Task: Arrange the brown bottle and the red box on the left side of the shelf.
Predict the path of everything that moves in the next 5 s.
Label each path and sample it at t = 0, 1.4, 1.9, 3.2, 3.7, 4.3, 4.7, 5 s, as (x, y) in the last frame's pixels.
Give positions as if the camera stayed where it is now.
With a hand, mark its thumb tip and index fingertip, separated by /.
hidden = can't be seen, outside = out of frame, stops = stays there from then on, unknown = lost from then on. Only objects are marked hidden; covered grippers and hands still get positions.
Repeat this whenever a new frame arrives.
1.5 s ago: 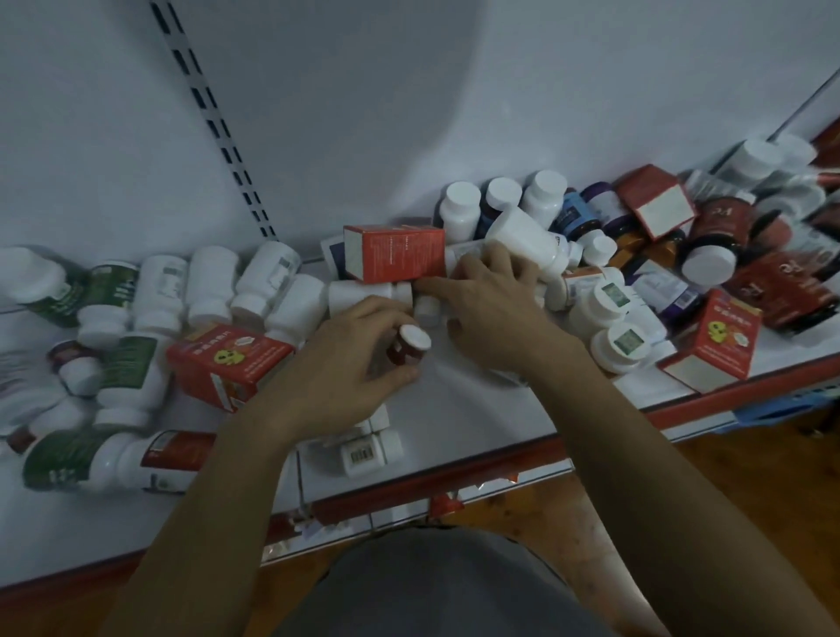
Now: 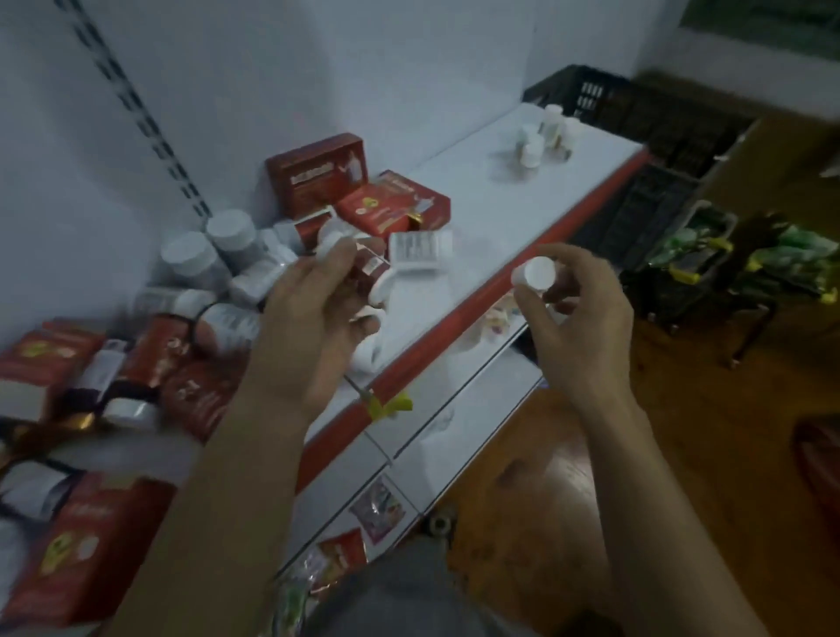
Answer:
small bottle with dark red label: (371, 273) (506, 173) (506, 173) hidden hidden hidden hidden hidden
small white bottle: (534, 277) (556, 139) hidden hidden hidden hidden hidden hidden
red box with yellow cartoon: (42, 368) (42, 368) (42, 368) (69, 348) outside hidden hidden hidden
brown bottle with white cap: hidden hidden (243, 294) (146, 384) (155, 382) outside hidden hidden
left hand: (362, 242)/(379, 253) (503, 186)/(489, 170) (332, 345)/(313, 346) (95, 362)/(14, 349) outside unknown
right hand: (522, 285)/(536, 254) (561, 157)/(569, 143) (411, 249)/(399, 243) (161, 393)/(121, 379) (154, 435)/(162, 391) outside unknown

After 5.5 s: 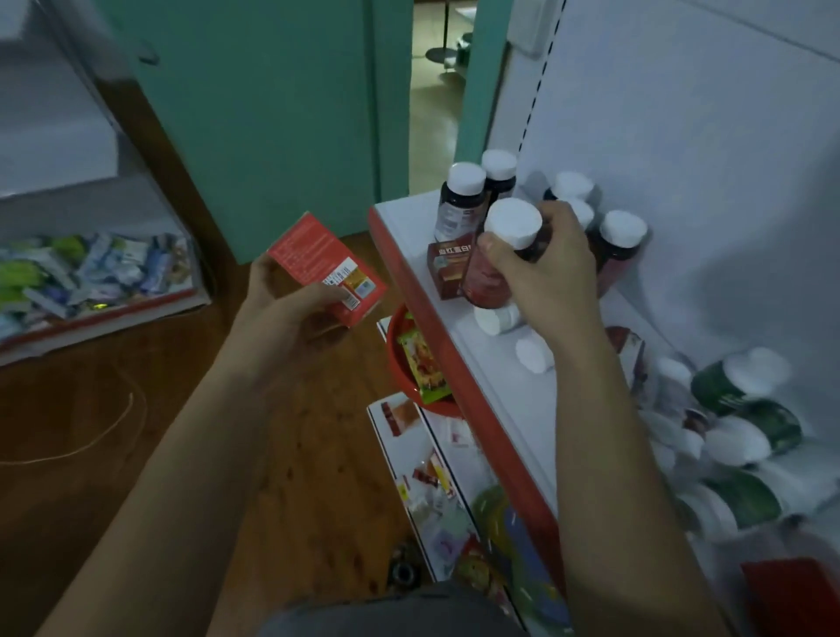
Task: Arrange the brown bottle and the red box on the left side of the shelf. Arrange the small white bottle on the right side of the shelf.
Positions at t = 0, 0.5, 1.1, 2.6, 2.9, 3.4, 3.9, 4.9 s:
red box with yellow cartoon: (328, 269) (398, 192) (438, 193) hidden hidden hidden (433, 204) (433, 204)
brown bottle with white cap: (499, 252) (534, 156) (537, 188) hidden hidden hidden (540, 197) (540, 197)
red box with yellow cartoon: (791, 598) hidden hidden outside outside outside (702, 252) (735, 289)
left hand: (353, 284)/(307, 243) (413, 218)/(385, 169) (437, 231)/(458, 173) outside outside outside (712, 272)/(756, 207) (720, 307)/(798, 270)
right hand: (484, 238)/(517, 216) (525, 144)/(552, 126) (535, 159)/(571, 155) outside outside outside outside (831, 408)/outside

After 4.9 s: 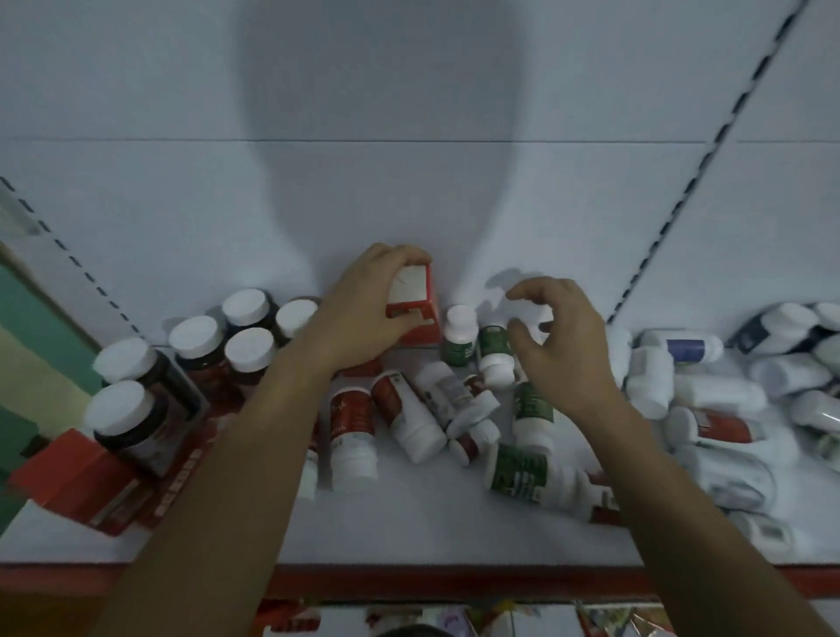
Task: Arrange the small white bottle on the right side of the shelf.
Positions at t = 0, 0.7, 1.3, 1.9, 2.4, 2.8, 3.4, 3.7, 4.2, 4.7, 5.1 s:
red box with yellow cartoon: (412, 302) (415, 329) stops
small white bottle with red label: hidden hidden (492, 370) (451, 407) (647, 333) outside outside outside outside outside outside
small white bottle with red label: (474, 441) (474, 441) (474, 441) (472, 431) (693, 369) outside outside outside outside outside outside
left hand: (418, 320)/(425, 264) (532, 353)/(539, 334) (510, 361)/(502, 355) (446, 385)/(449, 386) (657, 315)/(654, 318) outside outside outside outside outside outside
right hand: (516, 323)/(512, 295) (657, 409)/(652, 384) (630, 425)/(612, 404) (479, 433)/(469, 406) (681, 377)/(688, 353) outside outside outside outside outside outside

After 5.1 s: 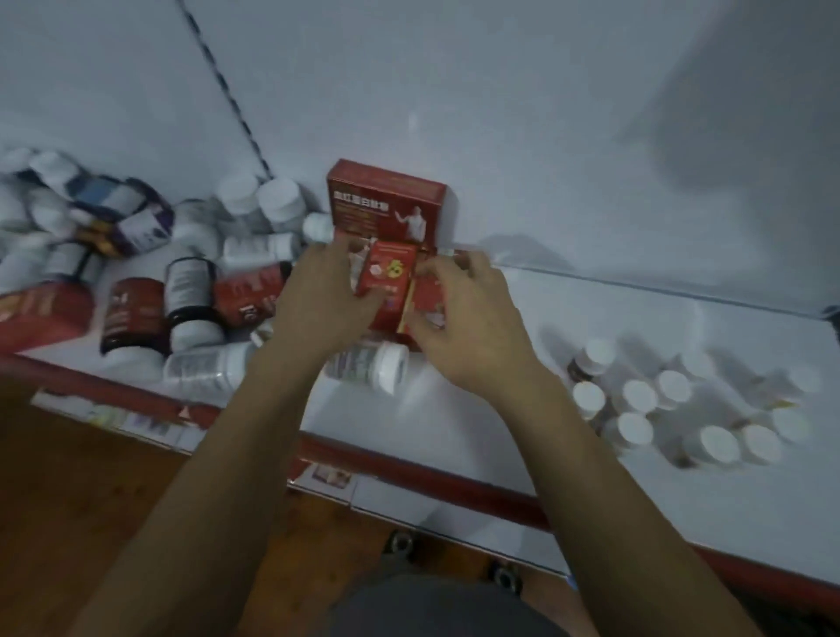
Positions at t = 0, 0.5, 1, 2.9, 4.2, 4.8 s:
red box with yellow cartoon: (387, 278) (398, 283) (303, 208) outside outside outside
dark red flat box: (425, 296) (455, 281) (448, 188) outside outside outside
left hand: (389, 284)/(363, 250) (418, 297)/(401, 235) (302, 204)/(283, 136) outside outside outside
right hand: (407, 311)/(420, 272) (440, 319)/(473, 277) (421, 232)/(466, 194) outside outside outside

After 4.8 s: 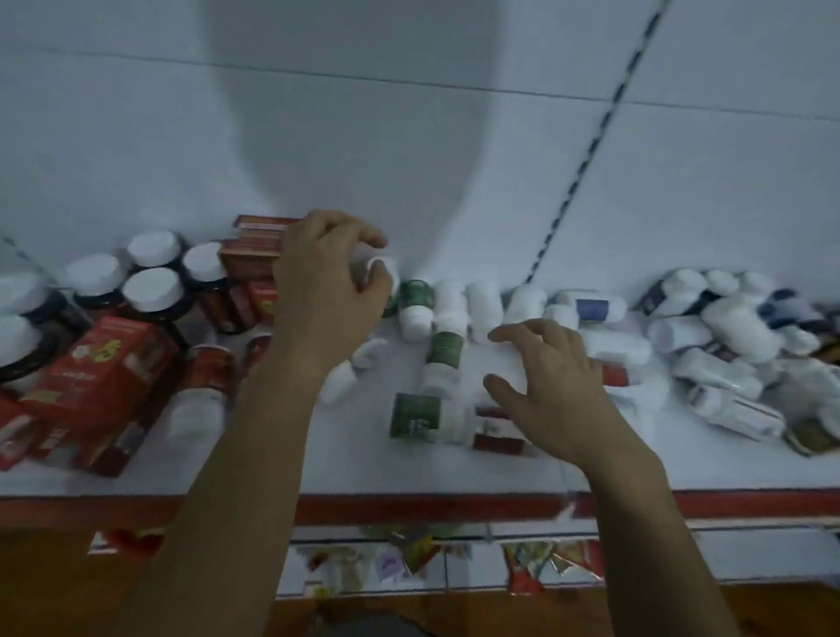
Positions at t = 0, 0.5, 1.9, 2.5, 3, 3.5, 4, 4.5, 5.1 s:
red box with yellow cartoon: outside outside outside outside outside outside (32, 374) (87, 359) hidden
brown bottle with red Fe label: hidden hidden outside outside (820, 561) (336, 459) (292, 411) (296, 399) (296, 399)
left hand: (377, 266)/(381, 254) (793, 324)/(790, 285) outside outside outside outside outside (93, 276)/(81, 249) (490, 340)/(465, 290)
right hand: (488, 376)/(492, 331) outside outside outside (825, 549)/(773, 478) (301, 459)/(300, 419) (251, 410)/(244, 375) (233, 339)/(245, 324) (565, 437)/(583, 402)

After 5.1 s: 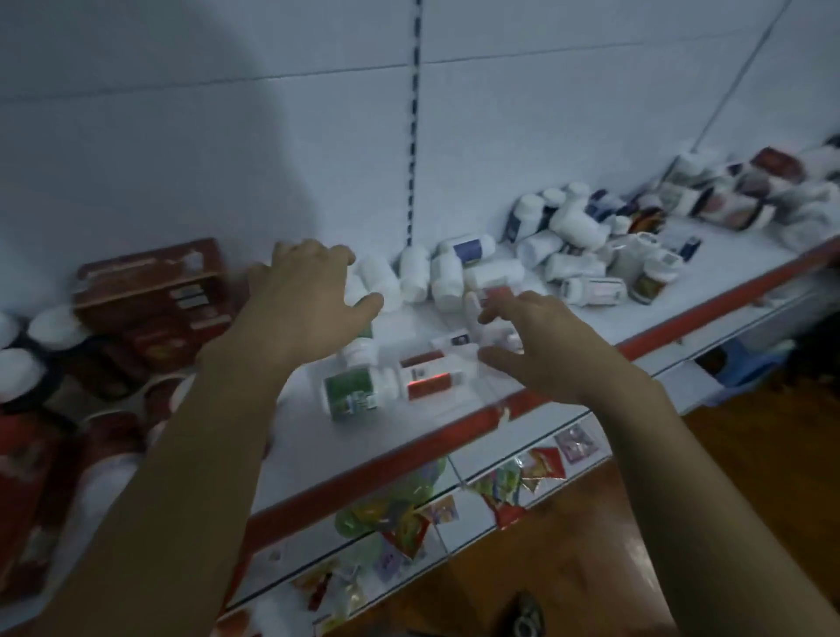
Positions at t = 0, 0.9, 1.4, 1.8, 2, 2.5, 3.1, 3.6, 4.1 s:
dark red flat box: (780, 169) (780, 169) (780, 169) (778, 163) (770, 164) (780, 147) (673, 199) (436, 339) (143, 220)
brown bottle with red and white label: hidden (784, 187) (769, 198) (748, 193) (751, 194) (796, 127) (780, 206) (548, 556) outside
left hand: (386, 292)/(351, 260) (732, 210)/(707, 195) (768, 215)/(775, 181) (754, 225)/(775, 195) (755, 224)/(763, 178) (766, 137)/(755, 124) (737, 182)/(700, 191) (457, 517)/(402, 589) outside
right hand: (475, 349)/(480, 318) (781, 256)/(777, 241) (805, 205)/(802, 190) (800, 179)/(797, 145) (783, 184)/(778, 144) (793, 161)/(799, 121) (703, 218)/(709, 173) (482, 358)/(457, 296) (168, 239)/(201, 174)

